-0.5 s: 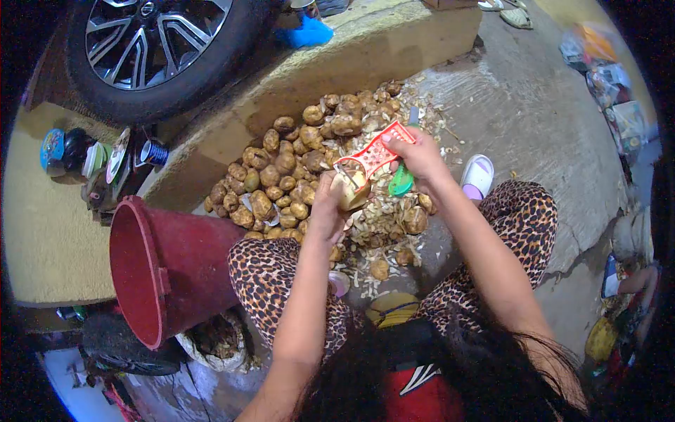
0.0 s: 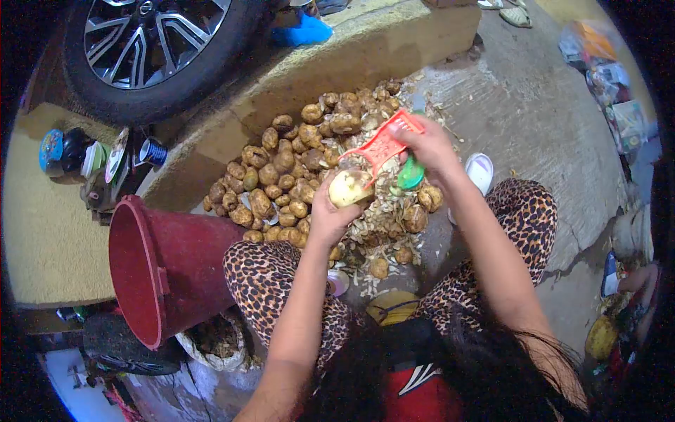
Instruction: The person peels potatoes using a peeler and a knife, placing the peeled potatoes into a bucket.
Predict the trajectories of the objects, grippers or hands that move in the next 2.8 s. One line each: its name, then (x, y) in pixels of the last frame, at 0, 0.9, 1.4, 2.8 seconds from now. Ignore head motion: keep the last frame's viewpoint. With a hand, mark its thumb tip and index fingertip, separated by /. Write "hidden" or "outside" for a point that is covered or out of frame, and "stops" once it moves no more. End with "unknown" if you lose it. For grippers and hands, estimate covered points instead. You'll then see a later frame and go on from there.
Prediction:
partly peeled potato: (349, 189) (320, 179) (322, 188) (333, 197)
orange-red plastic peeler: (381, 147) (378, 139) (349, 163) (374, 150)
green-handled knife: (415, 151) (412, 145) (386, 149) (403, 144)
left hand: (358, 208)/(349, 171) (337, 193)/(319, 162) (296, 170)/(317, 166) (318, 172)/(331, 172)
right hand: (396, 125)/(398, 128) (394, 122)/(393, 125) (358, 145)/(365, 148) (377, 136)/(385, 139)

